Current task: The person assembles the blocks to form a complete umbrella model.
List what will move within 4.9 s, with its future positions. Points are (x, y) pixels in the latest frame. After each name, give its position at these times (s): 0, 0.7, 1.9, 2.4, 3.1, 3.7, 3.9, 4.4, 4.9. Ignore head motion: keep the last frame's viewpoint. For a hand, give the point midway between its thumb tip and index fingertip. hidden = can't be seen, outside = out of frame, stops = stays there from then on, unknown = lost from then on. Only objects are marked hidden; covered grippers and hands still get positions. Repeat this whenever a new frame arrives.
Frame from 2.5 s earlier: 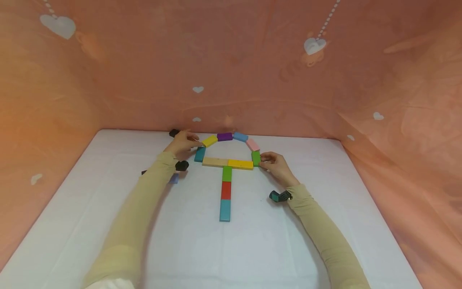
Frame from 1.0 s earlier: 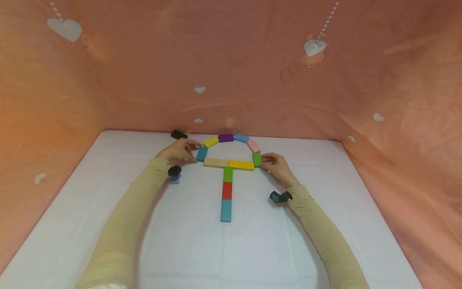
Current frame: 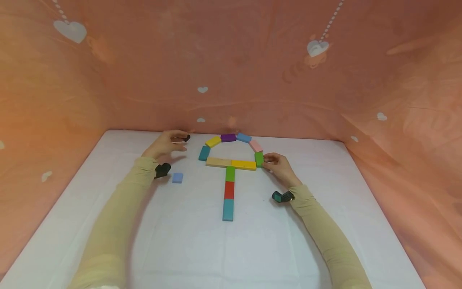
dark gray rectangular block: (185, 137) (182, 136) (183, 140) (182, 144) (180, 147) (198, 167) (204, 184) (210, 222) (216, 231)
left hand: (184, 142) (179, 135) (180, 139) (179, 143) (178, 148) (196, 167) (202, 185) (208, 222) (213, 232)

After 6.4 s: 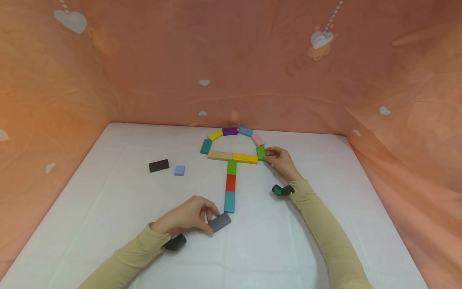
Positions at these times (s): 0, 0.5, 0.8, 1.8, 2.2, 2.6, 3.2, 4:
left hand: (214, 226) (215, 226) (214, 225) (164, 165) (156, 164) stops

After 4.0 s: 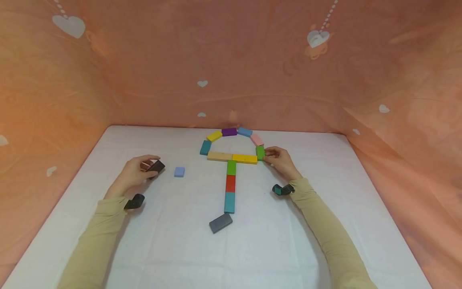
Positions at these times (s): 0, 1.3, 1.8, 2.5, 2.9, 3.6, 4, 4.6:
dark gray rectangular block: (156, 168) (194, 203) (200, 209) (203, 210) (201, 212) stops
left hand: (155, 166) (193, 202) (200, 209) (203, 210) (201, 209) stops

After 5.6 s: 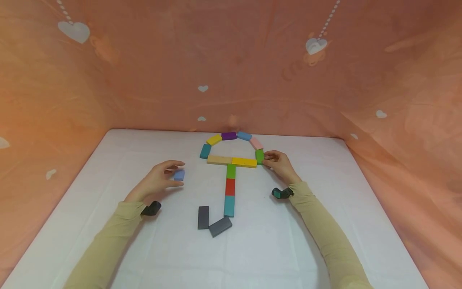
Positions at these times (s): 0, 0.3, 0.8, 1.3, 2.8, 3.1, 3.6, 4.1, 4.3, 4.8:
small light blue square block: (179, 175) (179, 175) (179, 175) (190, 180) (204, 196) stops
left hand: (181, 175) (180, 175) (177, 175) (188, 180) (202, 195) (200, 193) (202, 195) stops

